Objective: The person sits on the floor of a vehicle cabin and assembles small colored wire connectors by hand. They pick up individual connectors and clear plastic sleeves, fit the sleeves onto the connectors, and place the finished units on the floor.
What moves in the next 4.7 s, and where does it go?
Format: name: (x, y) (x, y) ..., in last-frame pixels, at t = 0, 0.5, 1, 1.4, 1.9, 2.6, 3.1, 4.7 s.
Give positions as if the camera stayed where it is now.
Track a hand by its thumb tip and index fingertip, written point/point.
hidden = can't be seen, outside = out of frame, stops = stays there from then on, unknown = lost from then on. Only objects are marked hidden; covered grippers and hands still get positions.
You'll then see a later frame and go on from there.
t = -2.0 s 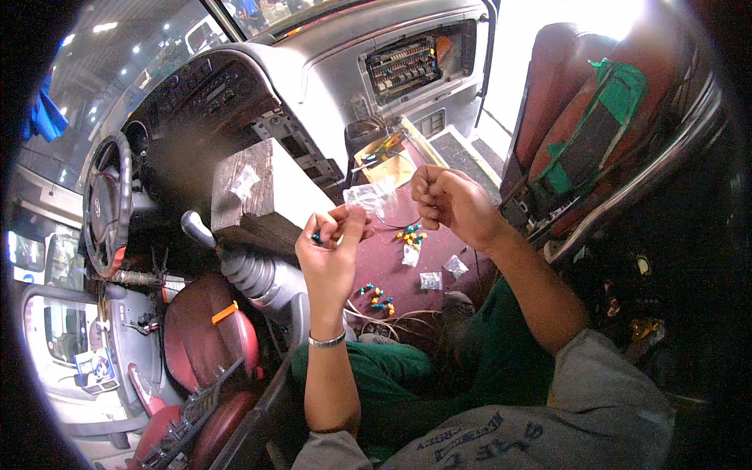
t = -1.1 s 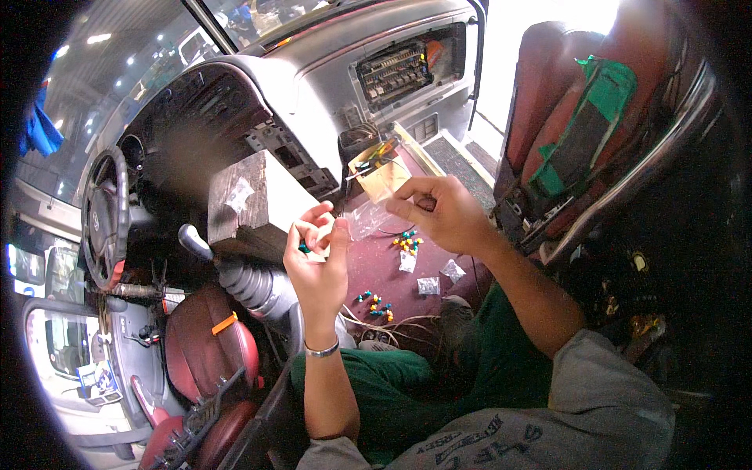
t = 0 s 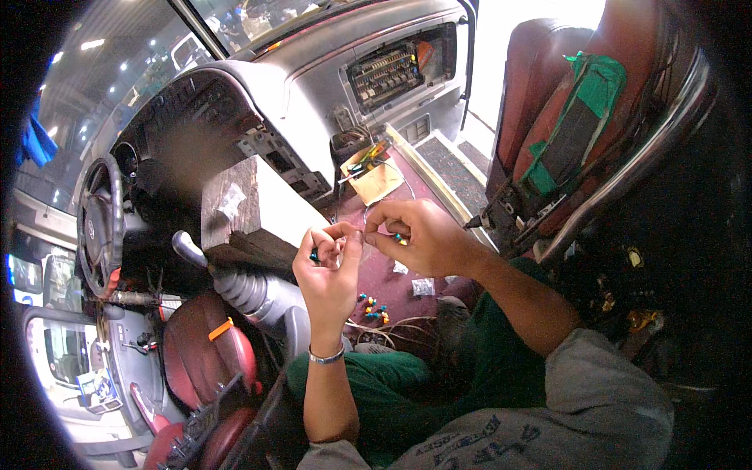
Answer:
right hand: (374, 244)/(374, 233) (378, 229)/(382, 221) (380, 230)/(384, 224) (384, 231)/(387, 227) (382, 228)/(385, 222) (378, 214)/(381, 211) (391, 194)/(391, 185) (380, 238)/(382, 229)

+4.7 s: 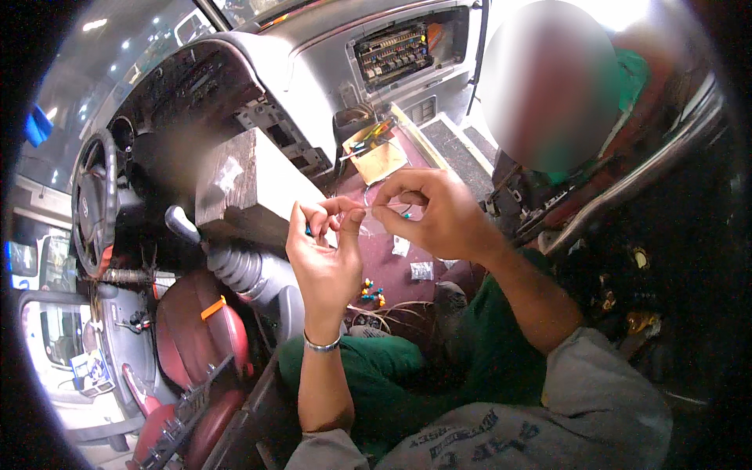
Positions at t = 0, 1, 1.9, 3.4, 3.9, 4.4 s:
small clear zip bag: (367, 220) (354, 186) (387, 172) hidden hidden hidden
teal plastic connector: (309, 230) (293, 218) (268, 216) (331, 200) (343, 214) (341, 204)
left hand: (364, 209)/(330, 225) (338, 197)/(301, 212) (286, 199)/(274, 210) (343, 209)/(338, 185) (350, 222)/(335, 210) (342, 212)/(334, 197)
right hand: (383, 215)/(386, 206) (377, 212)/(382, 187) (379, 161)/(385, 155) (362, 196)/(356, 178) (372, 210)/(363, 199) (369, 209)/(359, 195)

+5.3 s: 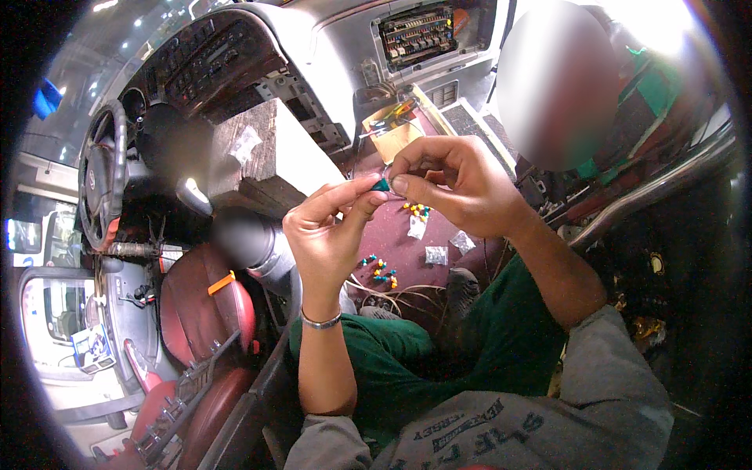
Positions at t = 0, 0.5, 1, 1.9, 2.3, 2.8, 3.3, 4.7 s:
left hand: (382, 197)/(372, 177) (385, 203)/(374, 181) (384, 196)/(373, 174) (364, 189)/(358, 176) (368, 187)/(363, 176) (362, 184)/(361, 175) stops

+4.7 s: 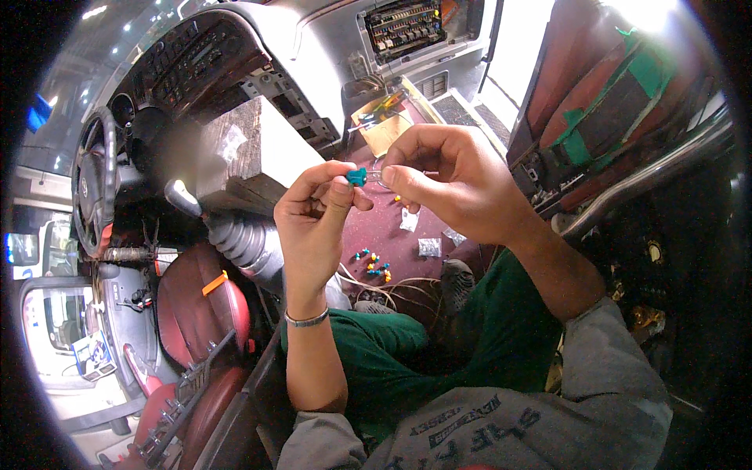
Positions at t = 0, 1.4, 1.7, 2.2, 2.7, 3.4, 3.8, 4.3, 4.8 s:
teal plastic connector: (356, 177) (364, 185) (364, 185) (364, 181) (348, 168) (363, 177) (355, 156) (349, 157) (348, 166)
tiny clear bulb-like sleeve: (375, 176) (374, 183) (373, 182) (373, 179) (359, 163) (370, 173) (365, 157) (359, 156) hidden
left hand: (340, 177)/(348, 165) (367, 196)/(354, 176) (365, 196)/(351, 175) (365, 192)/(352, 173) (350, 177)/(338, 161) (359, 183)/(355, 168) (343, 172)/(336, 158) stops
right hand: (388, 179)/(390, 177) (380, 187)/(384, 187) (378, 185)/(383, 189) (376, 182)/(379, 189) (386, 157)/(378, 155) (379, 176)/(380, 174) (381, 166)/(382, 157) (378, 176)/(373, 162) (372, 183)/(367, 165)

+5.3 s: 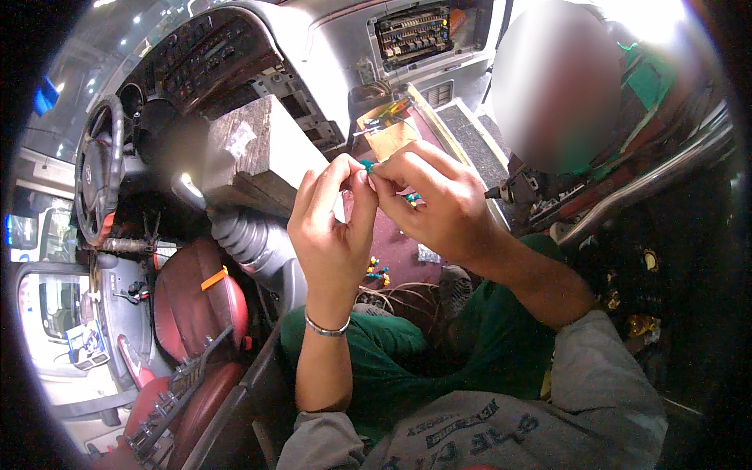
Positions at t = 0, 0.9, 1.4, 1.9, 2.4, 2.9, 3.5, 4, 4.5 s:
teal plastic connector: (367, 167) (368, 157) (363, 169) (361, 171) (362, 172) (386, 144) hidden hidden hidden
tiny clear bulb-like sleeve: hidden (379, 155) (376, 168) (374, 169) (375, 171) hidden hidden hidden hidden
left hand: (360, 176)/(355, 167) (357, 175)/(343, 152) (355, 179)/(343, 161) (353, 177)/(346, 162) (358, 179)/(348, 163) (319, 160)/(308, 137) (346, 210)/(338, 195) (349, 221)/(340, 207) (340, 213)/(334, 199)
right hand: (387, 184)/(390, 179) (388, 168)/(383, 159) (388, 179)/(382, 166) (392, 178)/(381, 161) (395, 179)/(383, 164) (400, 146)/(399, 141) (435, 182)/(437, 183) (435, 200)/(437, 199) (399, 278)/(398, 271)

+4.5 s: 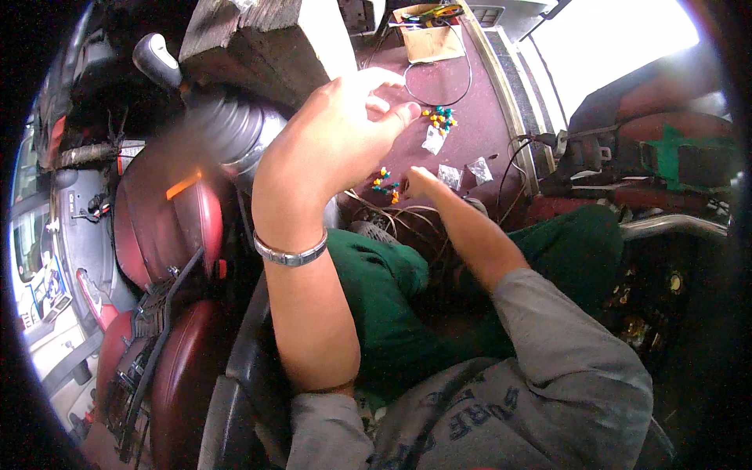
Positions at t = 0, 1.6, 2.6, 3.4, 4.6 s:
yellow plastic connector: hidden (504, 47) (496, 41) (492, 43) (411, 15)
left hand: (403, 110)/(389, 87) (507, 61)/(490, 17) (478, 39)/(458, 36) (469, 44)/(466, 52) (389, 15)/(426, 18)
right hand: (402, 195)/(402, 187) (513, 61)/(485, 35) (523, 65)/(513, 17) (515, 74)/(529, 62) (572, 50)/(552, 51)

